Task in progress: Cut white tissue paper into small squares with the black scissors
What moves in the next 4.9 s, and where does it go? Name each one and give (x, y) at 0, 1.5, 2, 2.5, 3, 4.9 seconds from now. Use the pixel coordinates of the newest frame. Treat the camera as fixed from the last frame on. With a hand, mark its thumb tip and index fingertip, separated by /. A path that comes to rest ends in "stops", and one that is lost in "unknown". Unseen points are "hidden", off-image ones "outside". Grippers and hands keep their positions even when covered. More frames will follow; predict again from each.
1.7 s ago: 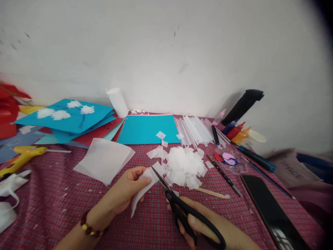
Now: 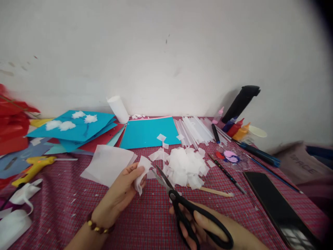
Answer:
black scissors: (182, 205) (183, 205) (181, 207) (188, 196) (183, 198) (180, 199)
folded white tissue strip: (142, 174) (158, 185) (157, 186) (148, 186) (135, 199) (149, 173)
left hand: (148, 168)/(145, 172) (159, 177)/(157, 184) (158, 177)/(155, 185) (154, 179)/(153, 170) (138, 180)/(142, 176) (147, 178)/(163, 164)
right hand: (194, 212)/(173, 215) (194, 211)/(172, 215) (188, 220)/(177, 219) (194, 206)/(179, 201) (187, 209)/(177, 204) (183, 217)/(172, 203)

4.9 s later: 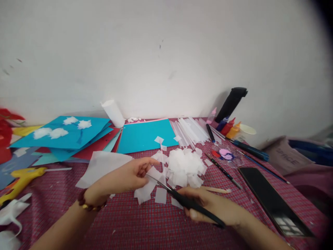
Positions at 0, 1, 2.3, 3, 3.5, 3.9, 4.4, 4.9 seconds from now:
black scissors: (183, 200) (193, 184) (191, 187) (193, 184) (194, 193) (196, 184) (200, 170) (194, 176)
folded white tissue strip: (151, 177) hidden (165, 162) hidden hidden hidden hidden hidden
short white tissue strip: (142, 195) (142, 195) (142, 195) (144, 193) (144, 176) (144, 174) (140, 174) (144, 175)
right hand: (188, 218)/(175, 205) (197, 191)/(189, 191) (193, 192)/(185, 194) (198, 188)/(192, 198) (198, 198)/(186, 201) (199, 197)/(192, 175) (218, 172)/(194, 173) (209, 174)/(188, 175)

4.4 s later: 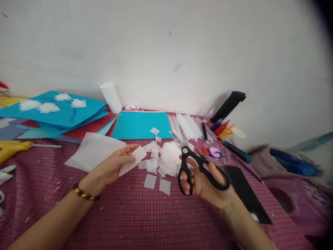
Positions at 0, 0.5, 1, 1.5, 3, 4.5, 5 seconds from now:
black scissors: (191, 161) (184, 166) (175, 185) (175, 190) (181, 178) (179, 190) (184, 179)
short white tissue strip: (133, 160) (136, 161) (135, 161) (139, 170) (141, 158) (158, 148) (159, 147)
left hand: (138, 161)/(141, 148) (141, 158)/(140, 155) (141, 156)/(141, 157) (148, 165)/(143, 168) (144, 160)/(143, 163) (160, 147)/(154, 148) (156, 146)/(158, 149)
right hand: (207, 164)/(185, 164) (199, 166)/(179, 166) (179, 200)/(168, 180) (174, 208)/(163, 182) (182, 188)/(173, 172) (182, 208)/(171, 178) (203, 184)/(177, 183)

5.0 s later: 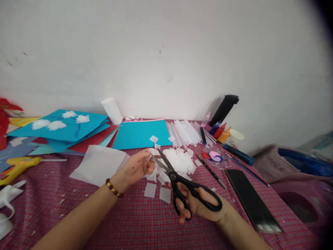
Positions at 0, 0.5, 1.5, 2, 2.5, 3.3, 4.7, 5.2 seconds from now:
black scissors: (180, 184) (186, 181) (176, 188) (175, 187) (180, 177) (199, 160) (178, 210) (171, 222)
left hand: (153, 153)/(154, 156) (159, 159)/(158, 162) (152, 165)/(152, 168) (154, 165)/(150, 169) (154, 160)/(155, 152) (148, 156)/(149, 148) (147, 156)/(150, 156) (151, 154)/(154, 153)
right hand: (198, 188)/(173, 189) (208, 188)/(179, 185) (174, 205)/(169, 189) (173, 200)/(165, 186) (191, 180)/(177, 183) (207, 170)/(192, 161) (190, 236)/(171, 205) (188, 240)/(167, 222)

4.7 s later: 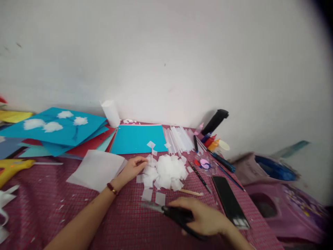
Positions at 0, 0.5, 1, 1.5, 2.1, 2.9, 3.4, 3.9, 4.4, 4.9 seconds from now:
black scissors: (174, 215) (167, 224) (168, 221) (175, 212) stops
pile of small white tissue squares: (168, 172) (168, 172) (168, 172) (168, 172) (168, 172) (168, 172) (168, 172) (170, 174) (160, 172) (166, 173)
left hand: (147, 163)/(149, 163) (149, 161)/(152, 159) (155, 153)/(157, 150) (152, 143)/(151, 143) (156, 152)/(160, 150) (166, 144)/(169, 143) (174, 154)/(173, 156) (182, 165)/(186, 167) (165, 162)/(164, 164) (172, 157)/(173, 158)
right hand: (184, 237)/(168, 210) (181, 239)/(163, 224) (183, 237)/(165, 220) (181, 230)/(164, 213) (181, 229)/(164, 210) (180, 228)/(163, 208) (179, 228)/(163, 209) (179, 230)/(163, 209) (179, 230)/(164, 209) (178, 227)/(163, 210)

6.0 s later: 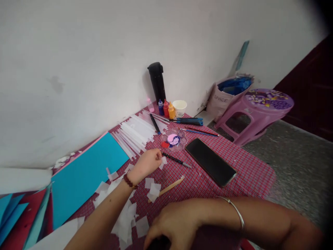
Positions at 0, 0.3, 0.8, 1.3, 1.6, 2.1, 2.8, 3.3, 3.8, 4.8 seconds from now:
black scissors: (159, 244) (156, 248) outside outside outside outside (165, 248) (166, 246) (166, 244) (182, 234)
stack of white tissue sheets: (57, 237) (57, 237) (57, 237) (57, 237) (57, 237) outside (38, 249) (84, 164) (91, 166) (91, 166)
pile of small white tissue squares: (123, 212) (123, 212) (118, 201) (113, 217) (112, 216) (120, 208) (120, 208) (120, 208) (120, 208) (118, 201)
left hand: (159, 160)/(161, 160) (150, 168)/(152, 169) (151, 194)/(160, 179) (128, 192)/(132, 195) (91, 214)/(101, 193) outside outside/(12, 246) (66, 158)/(66, 155) (79, 180)/(79, 180) (123, 240)/(127, 239)
right hand: outside outside outside outside outside (187, 244)/(159, 248) (188, 243)/(160, 245) unknown

